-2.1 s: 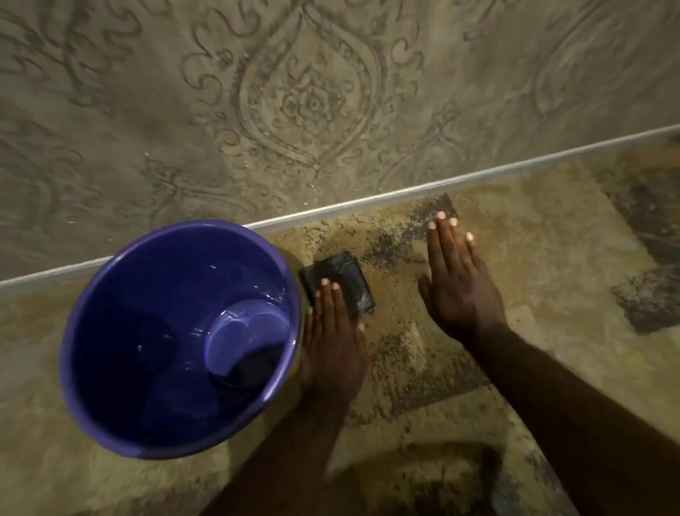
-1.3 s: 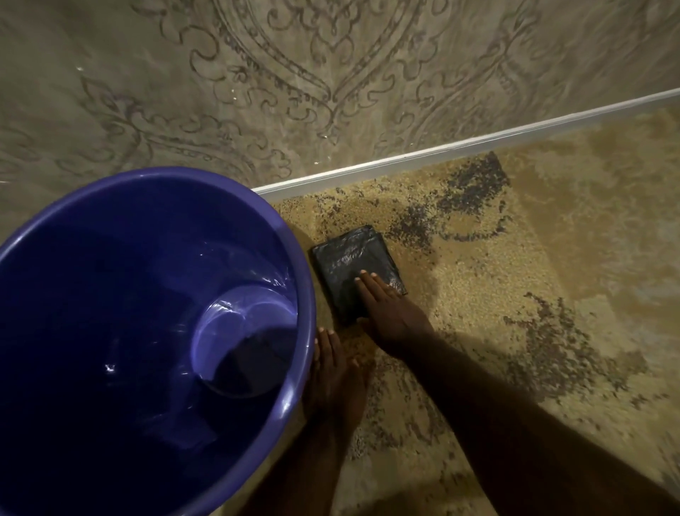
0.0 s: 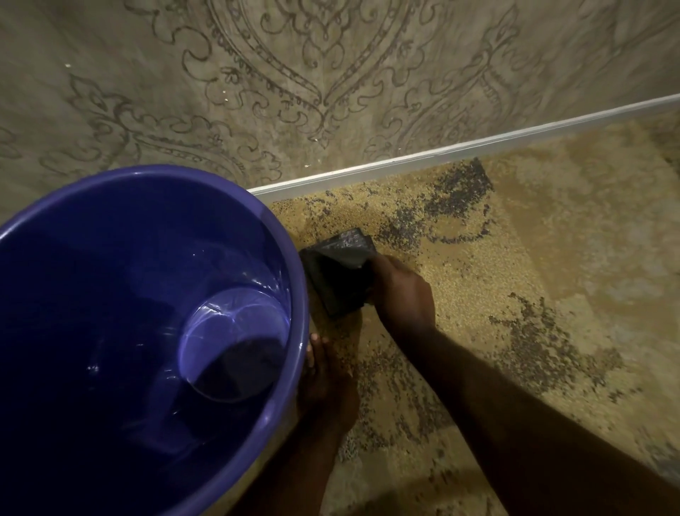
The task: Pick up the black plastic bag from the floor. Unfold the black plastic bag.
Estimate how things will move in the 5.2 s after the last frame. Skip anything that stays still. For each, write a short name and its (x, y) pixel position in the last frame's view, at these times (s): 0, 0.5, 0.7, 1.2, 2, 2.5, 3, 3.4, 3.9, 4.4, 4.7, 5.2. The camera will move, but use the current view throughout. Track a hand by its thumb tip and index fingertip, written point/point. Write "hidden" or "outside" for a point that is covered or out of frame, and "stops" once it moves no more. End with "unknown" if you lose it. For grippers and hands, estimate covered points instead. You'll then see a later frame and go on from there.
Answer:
black plastic bag: (345, 275) (365, 300) (388, 317) (494, 249) hidden hidden hidden hidden hidden hidden hidden hidden
left hand: (347, 368)/(321, 337) (326, 304)/(357, 295) (374, 311)/(388, 321) (424, 289)/(430, 262) unknown
right hand: (371, 279)/(367, 265) (375, 320)/(367, 299) (388, 376)/(375, 354) (526, 246)/(510, 238) unknown

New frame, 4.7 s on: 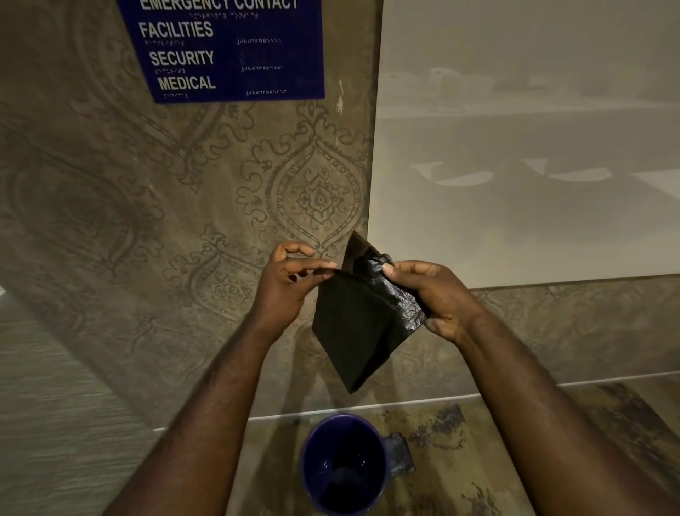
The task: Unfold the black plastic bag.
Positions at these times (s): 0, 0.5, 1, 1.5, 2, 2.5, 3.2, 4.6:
black plastic bag: (363, 317) (384, 330) (375, 333) (359, 340) (338, 358) (334, 355) (336, 360) (345, 367)
left hand: (330, 275)/(332, 260) (240, 315)/(268, 302) (354, 248)/(345, 264) (330, 281)/(318, 270) (299, 291)/(292, 302) (313, 301)/(332, 271) (293, 325)/(312, 308) (264, 315)/(271, 300)
right hand: (381, 275)/(382, 273) (424, 255)/(422, 259) (367, 272)/(371, 271) (363, 292)/(371, 297) (375, 323)/(365, 300) (338, 327)/(336, 315) (387, 319)/(396, 323) (435, 346)/(432, 331)

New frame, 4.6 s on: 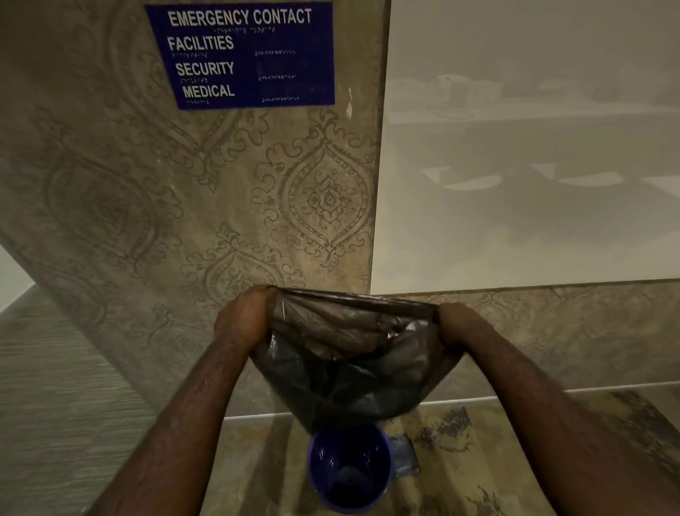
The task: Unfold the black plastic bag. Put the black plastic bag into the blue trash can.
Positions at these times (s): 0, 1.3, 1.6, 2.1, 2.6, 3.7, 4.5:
black plastic bag: (351, 356) (348, 363) (348, 376) (352, 406) (361, 429) (360, 463) (355, 458)
left hand: (275, 305)/(283, 292) (267, 332)/(267, 278) (275, 356)/(274, 294) (292, 403)/(284, 337) (323, 404)/(318, 380) (321, 451)/(316, 405) (320, 450)/(316, 409)
right hand: (438, 339)/(435, 326) (436, 356)/(427, 337) (421, 363)/(417, 341) (420, 384)/(416, 370) (406, 416)/(407, 376) (399, 460)/(400, 418) (389, 453)/(389, 415)

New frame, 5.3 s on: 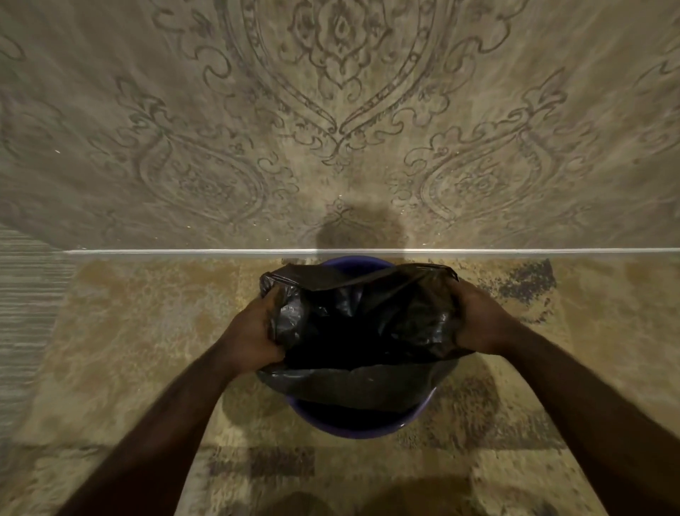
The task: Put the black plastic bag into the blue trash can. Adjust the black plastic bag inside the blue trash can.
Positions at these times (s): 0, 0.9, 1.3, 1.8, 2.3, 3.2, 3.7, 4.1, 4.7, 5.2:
black plastic bag: (361, 335) (355, 316) (353, 318) (352, 315) (360, 328) (358, 334) (358, 346) stops
left hand: (294, 349)/(293, 282) (268, 299)/(268, 287) (257, 290)/(263, 287) (261, 297)/(268, 279) (261, 338)/(272, 332) (320, 363)/(322, 331) (301, 424)/(298, 413) (292, 429)/(295, 421) (290, 427)/(301, 411) (276, 352)/(271, 349)
right hand: (427, 336)/(425, 289) (422, 280)/(412, 288) (427, 277)/(428, 278) (423, 280)/(409, 281) (439, 335)/(431, 310) (385, 361)/(397, 350) (422, 424)/(423, 414) (416, 432)/(415, 427) (398, 437)/(393, 430) (442, 353)/(430, 359)

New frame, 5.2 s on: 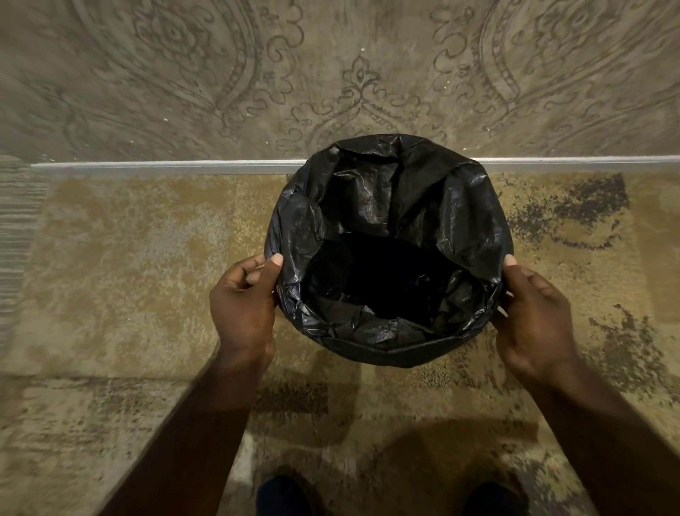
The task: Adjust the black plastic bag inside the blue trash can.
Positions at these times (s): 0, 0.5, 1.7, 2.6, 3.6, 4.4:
black plastic bag: (389, 250) (387, 248) (374, 260) (378, 256) (372, 265) (365, 267)
left hand: (277, 257)/(271, 256) (281, 281)/(285, 270) (311, 305)/(313, 303) (310, 195)/(313, 183) (314, 226)/(263, 173) (329, 261)/(341, 263)
right hand: (507, 257)/(489, 266) (479, 273)/(467, 262) (387, 225)/(402, 217) (428, 262)/(442, 262) (453, 227)/(498, 233) (388, 260)/(389, 256)

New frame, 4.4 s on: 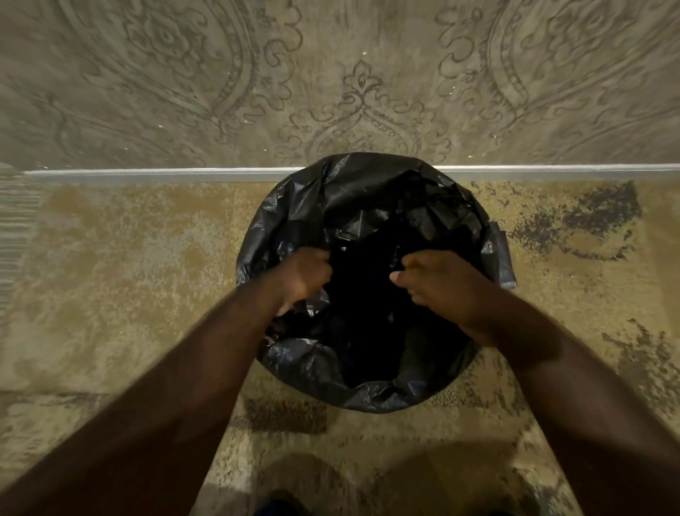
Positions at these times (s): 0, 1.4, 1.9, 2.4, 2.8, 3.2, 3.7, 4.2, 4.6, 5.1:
black plastic bag: (367, 282) (368, 279) (361, 213) hidden hidden outside outside outside outside outside
blue trash can: (367, 284) (363, 276) hidden hidden hidden hidden outside outside outside outside
left hand: (328, 275)/(341, 277) (265, 334)/(270, 323) (158, 371)/(175, 343) unknown
right hand: (391, 276)/(392, 271) (473, 336)/(478, 354) (655, 278)/(618, 335) unknown

